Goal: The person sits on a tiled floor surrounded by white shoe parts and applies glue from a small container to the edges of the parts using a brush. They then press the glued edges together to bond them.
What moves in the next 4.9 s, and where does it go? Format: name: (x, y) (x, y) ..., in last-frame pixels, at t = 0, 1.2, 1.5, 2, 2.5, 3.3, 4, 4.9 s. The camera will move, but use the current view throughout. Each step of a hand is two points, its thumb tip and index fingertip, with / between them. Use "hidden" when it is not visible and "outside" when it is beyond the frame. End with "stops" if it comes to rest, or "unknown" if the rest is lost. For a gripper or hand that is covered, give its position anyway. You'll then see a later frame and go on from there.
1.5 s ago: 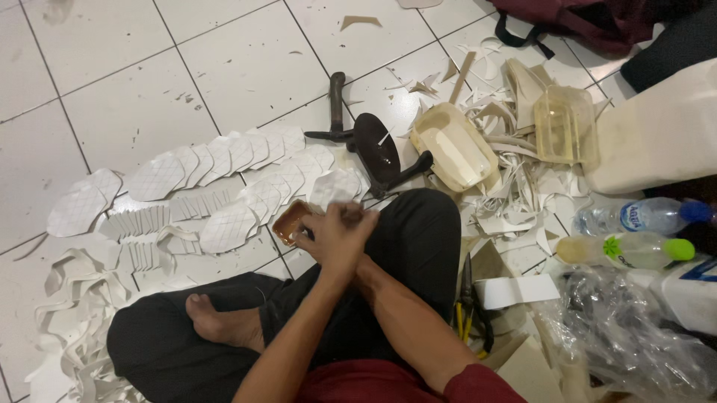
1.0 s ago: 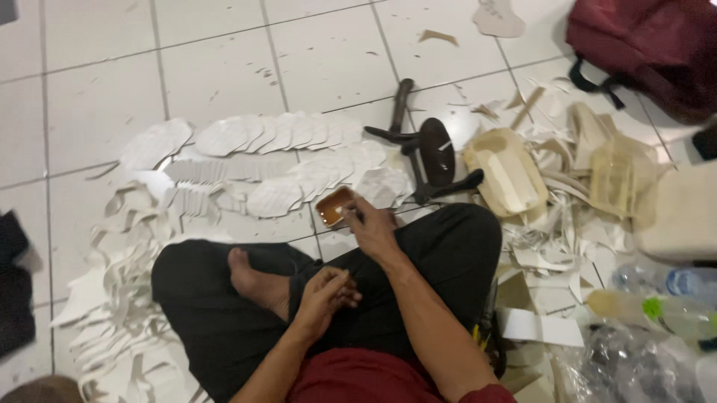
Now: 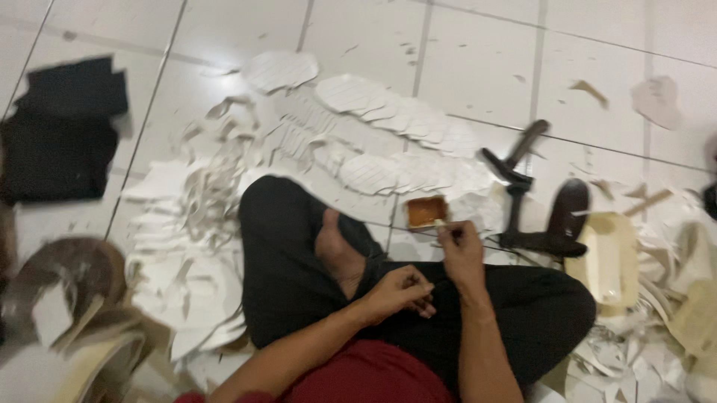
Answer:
small glue brush: (445, 225) (441, 224) (432, 213) (433, 211) (437, 230) (420, 231) (413, 225) (415, 231)
curved white shoe strip: hidden (214, 178) (191, 181) (178, 180) (345, 243) (385, 254) (390, 246) (391, 247)
left hand: (432, 288)/(428, 288) (208, 182)/(201, 179) (194, 191)/(190, 191) (165, 196)/(157, 186) (336, 238)/(337, 220) (383, 251)/(389, 225) (385, 258)/(393, 222) (386, 267)/(396, 223)
right hand: (444, 229)/(447, 228) (441, 224)/(442, 222) (432, 214)/(431, 210) (432, 211)/(431, 211) (435, 234)/(442, 231) (418, 234)/(421, 227) (413, 229)/(415, 221) (408, 232)/(409, 222)

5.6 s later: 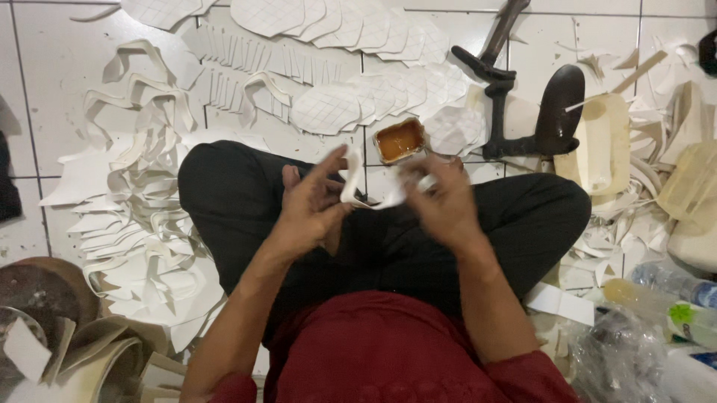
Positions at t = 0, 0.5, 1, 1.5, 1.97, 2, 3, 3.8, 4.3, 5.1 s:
small glue brush: (422, 184) (413, 143) (414, 146) (359, 195) (361, 191) (359, 192) (357, 207) (417, 146) (377, 176) (359, 202)
curved white shoe strip: (353, 195) (336, 200) (343, 190) (351, 186) (352, 183) (350, 182) (351, 183) (342, 190) (351, 183) (355, 184)
left hand: (353, 206)/(345, 147) (325, 201)/(316, 164) (341, 201)/(340, 172) (349, 201)/(345, 159) (347, 194)/(341, 166) (347, 193)/(340, 165) (347, 187)/(348, 176) (339, 195)/(336, 178) (350, 208)/(347, 168) (349, 213)/(355, 172)
right hand: (401, 183)/(400, 173) (407, 145)/(413, 143) (419, 148)/(416, 139) (355, 192)/(355, 185) (357, 190)/(356, 184) (356, 192)/(356, 187) (357, 209)/(360, 209) (409, 150)/(418, 152) (378, 180)/(375, 171) (357, 202)/(355, 195)

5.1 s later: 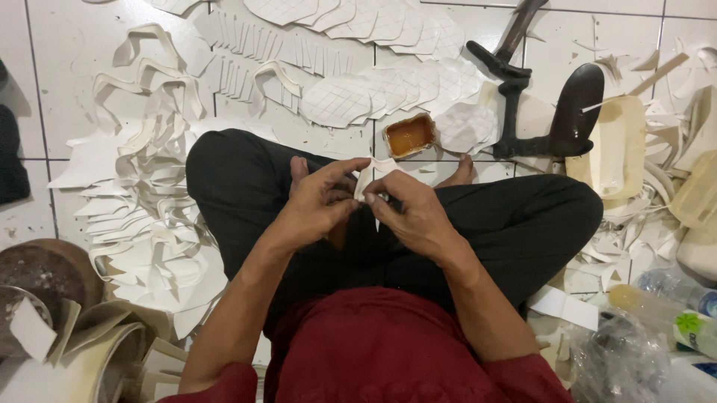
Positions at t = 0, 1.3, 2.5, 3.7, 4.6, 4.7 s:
small glue brush: (369, 198) (374, 181) (376, 185) (380, 182) (424, 174) (423, 175)
curved white shoe strip: (365, 179) (367, 187) (368, 183) (372, 179) (242, 133) (221, 129)
left hand: (358, 208)/(365, 167) (363, 188)/(367, 168) (366, 192)/(368, 162) (363, 197)/(370, 156) (240, 143)/(233, 117) (214, 140)/(199, 110)
right hand: (367, 198)/(365, 191) (379, 179)/(375, 175) (379, 188)/(375, 181) (379, 183)/(378, 178) (431, 177)/(432, 173) (429, 175)/(430, 172)

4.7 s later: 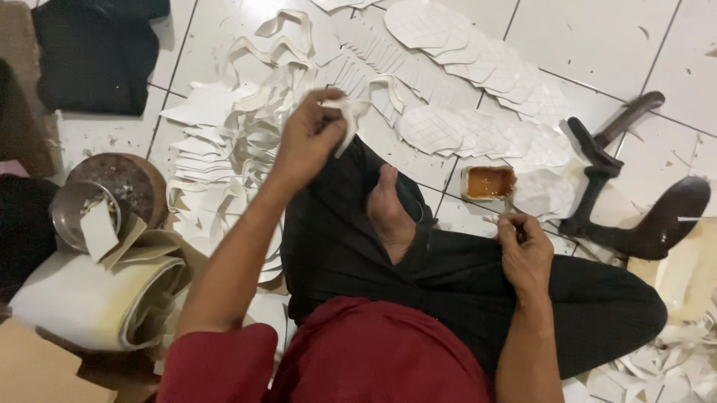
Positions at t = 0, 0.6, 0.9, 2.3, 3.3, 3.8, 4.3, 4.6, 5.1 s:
small glue brush: (496, 221) (496, 215) (495, 218) (499, 182) (513, 208) (533, 231) (515, 219) (491, 227) (495, 223)
curved white shoe strip: (350, 116) (194, 72) (200, 89) (250, 97) stops
curved white shoe strip: hidden hidden hidden (286, 163) (431, 216) (462, 230) (469, 224) stops
left hand: (341, 124)/(340, 94) (187, 76)/(176, 60) (189, 95)/(173, 81) (265, 167)/(277, 143) (425, 216)/(433, 199) (453, 230)/(466, 209) (460, 238)/(477, 199) (457, 236)/(475, 197) (459, 242)/(481, 199)
right hand: (504, 223)/(504, 220) (500, 219)/(498, 219) (501, 220)/(500, 219) (503, 184)/(500, 184) (517, 208)/(511, 208) (537, 232)/(536, 222) (514, 220)/(512, 209) (492, 229)/(488, 221) (490, 227)/(490, 219)

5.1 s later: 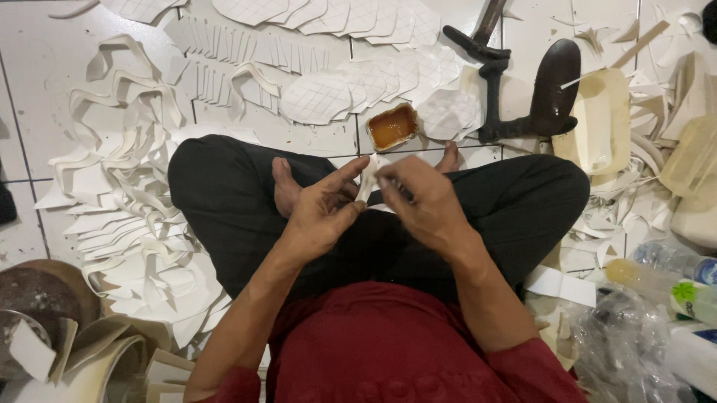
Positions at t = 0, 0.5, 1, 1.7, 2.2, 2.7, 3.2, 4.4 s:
small glue brush: (380, 177) (374, 197) (410, 134) (404, 140) (356, 182) (360, 194) (397, 121) (348, 180)
curved white shoe strip: (365, 190) (364, 191) (339, 189) (340, 193) (348, 185) (345, 183) (329, 199) (343, 191)
left hand: (363, 207)/(363, 157) (360, 211)/(360, 153) (332, 200)/(323, 146) (341, 203)/(339, 172) (348, 202)/(346, 164) (342, 197)/(340, 156) (327, 203)/(330, 179) (341, 206)/(337, 159)
right hand: (377, 183)/(373, 176) (372, 197)/(368, 190) (412, 134)/(412, 130) (403, 144)/(402, 144) (356, 176)/(352, 171) (366, 195)/(360, 187) (396, 120)/(397, 122) (349, 182)/(347, 173)

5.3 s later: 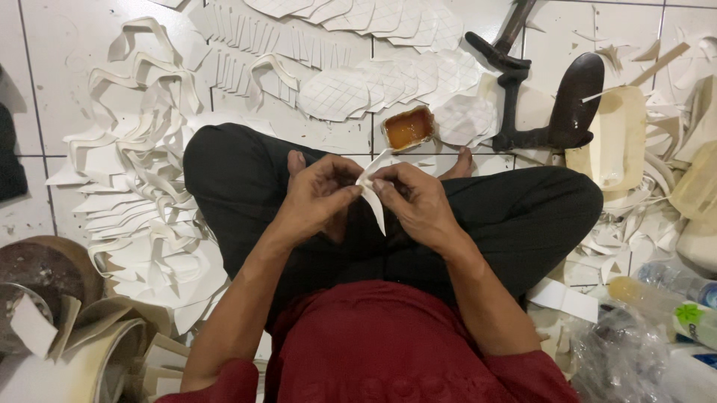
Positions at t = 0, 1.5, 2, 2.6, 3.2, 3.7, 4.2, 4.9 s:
small glue brush: (372, 184) (415, 121) (420, 136) (373, 171) (373, 191) (363, 198) (415, 165) (414, 161)
curved white shoe strip: (367, 188) (355, 185) (358, 179) (365, 177) (366, 172) (361, 162) (272, 127) (192, 81)
left hand: (360, 189)/(363, 165) (349, 200)/(353, 172) (352, 198)/(354, 163) (357, 205)/(361, 158) (356, 198)/(359, 149) (356, 189)/(351, 145) (263, 134)/(262, 107) (189, 92)/(172, 66)
right hand: (377, 184)/(372, 177) (413, 123)/(415, 125) (420, 141)/(429, 142) (373, 180)/(372, 173) (375, 193)/(374, 186) (362, 203)/(360, 197) (423, 165)/(422, 164) (419, 159)/(417, 155)

